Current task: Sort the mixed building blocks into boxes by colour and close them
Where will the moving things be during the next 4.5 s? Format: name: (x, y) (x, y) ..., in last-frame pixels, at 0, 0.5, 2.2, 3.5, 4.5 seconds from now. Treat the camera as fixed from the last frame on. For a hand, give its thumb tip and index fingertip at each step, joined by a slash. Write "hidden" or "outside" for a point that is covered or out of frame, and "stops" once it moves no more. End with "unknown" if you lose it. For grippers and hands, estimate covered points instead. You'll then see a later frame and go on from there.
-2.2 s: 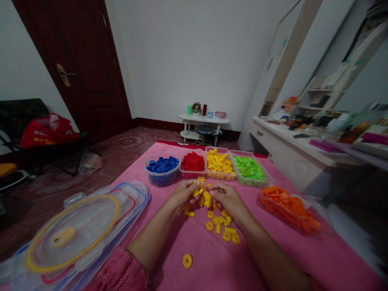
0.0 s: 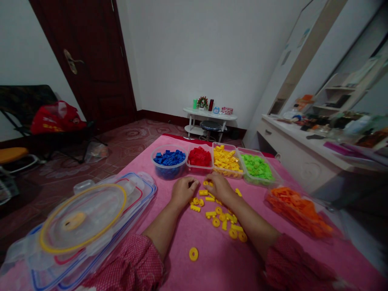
handful of yellow blocks: (208, 184) (231, 154) hidden hidden hidden
handful of yellow blocks: hidden hidden (207, 200) (226, 196) hidden
left hand: (198, 182)/(200, 185) (198, 182)/(199, 184) (202, 183)/(202, 180) (223, 188)/(228, 184) (197, 178)/(199, 181)
right hand: (207, 185)/(205, 183) (226, 155)/(227, 149) (216, 188)/(214, 180) (224, 177)/(220, 182) (201, 195)/(197, 192)

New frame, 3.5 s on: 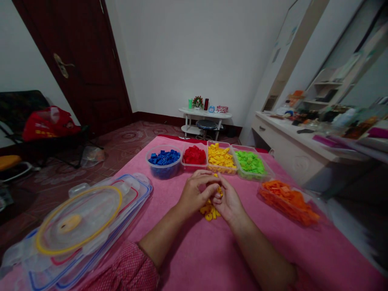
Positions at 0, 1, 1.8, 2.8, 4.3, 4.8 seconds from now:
handful of yellow blocks: hidden (193, 196) (203, 192) (208, 182) hidden hidden
left hand: (215, 183)/(219, 180) (191, 176)/(194, 179) (188, 205)/(189, 200) (205, 179)/(209, 174) (211, 204)/(210, 190) (203, 205)/(208, 195)
right hand: (216, 174)/(212, 179) (196, 192)/(192, 190) (205, 193)/(198, 192) (210, 177)/(207, 179) (213, 196)/(208, 189) (213, 194)/(208, 188)

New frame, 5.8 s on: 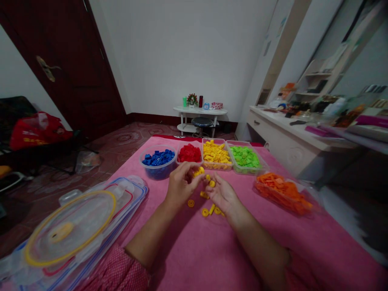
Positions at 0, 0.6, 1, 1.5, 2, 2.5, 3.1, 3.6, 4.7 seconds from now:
handful of yellow blocks: (206, 177) (211, 191) (227, 178) (221, 146) hidden hidden hidden hidden hidden
handful of yellow blocks: hidden hidden (212, 194) (212, 194) (212, 194) (207, 189) (207, 191) (221, 182) hidden
left hand: (202, 175)/(201, 170) (211, 184)/(215, 178) (200, 184)/(201, 183) (197, 183)/(199, 184) (203, 189)/(203, 184) (204, 190)/(203, 188) (194, 197)/(197, 199) (223, 179)/(234, 175) (199, 185)/(201, 182)
right hand: (212, 171)/(210, 173) (211, 175)/(207, 178) (226, 167)/(223, 167) (219, 138)/(218, 141) (216, 199)/(211, 191) (211, 194)/(214, 190) (212, 189)/(212, 188) unknown

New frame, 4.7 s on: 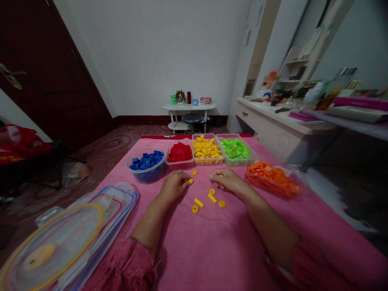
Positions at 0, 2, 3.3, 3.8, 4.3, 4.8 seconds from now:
handful of yellow blocks: (207, 203) (207, 203) (211, 203) (201, 190) hidden hidden
left hand: (192, 183)/(193, 180) (183, 172)/(187, 175) (207, 217)/(207, 200) (198, 180)/(205, 185) unknown
right hand: (211, 177)/(213, 183) (211, 118)/(205, 127) (217, 207)/(212, 202) (203, 191)/(200, 184) (216, 181)/(213, 184) (213, 187)/(209, 189)

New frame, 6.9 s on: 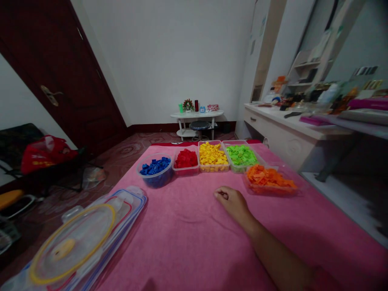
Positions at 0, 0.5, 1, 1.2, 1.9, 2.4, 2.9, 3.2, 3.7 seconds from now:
round clear lid with yellow rim: (75, 242) (75, 242) (75, 242) (75, 242) hidden hidden (73, 244) (69, 244) (46, 188)
right hand: (217, 194)/(215, 197) (217, 195)/(215, 197) (217, 195)/(214, 196) (217, 195)/(214, 196) (217, 194)/(214, 197) (217, 194)/(215, 196) (216, 195)/(214, 195) (203, 202)/(201, 203) (199, 207)/(197, 209)

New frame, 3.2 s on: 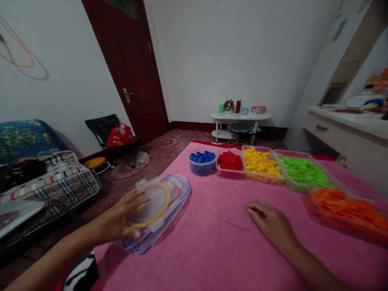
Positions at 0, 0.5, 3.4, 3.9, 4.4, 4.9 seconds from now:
round clear lid with yellow rim: (147, 204) (150, 161) (201, 154) (194, 153) stops
rectangular clear lid with red rim: (164, 203) (164, 203) (164, 203) (164, 203) (164, 203) (149, 215)
clear box of red blocks: (230, 163) (230, 163) (228, 160) (226, 185) (227, 194) (227, 194)
round clear box of blue blocks: (202, 162) (202, 162) (202, 162) (195, 161) stops
left hand: (140, 227)/(150, 198) (141, 164)/(144, 163) (195, 156)/(188, 156) (186, 151)/(185, 155) (148, 214)/(160, 185) (124, 246)/(133, 247)
right hand: (250, 210)/(247, 210) (246, 213)/(242, 215) (235, 175)/(231, 171) (229, 202)/(228, 207) (171, 222)/(169, 189) (171, 232)/(165, 204)

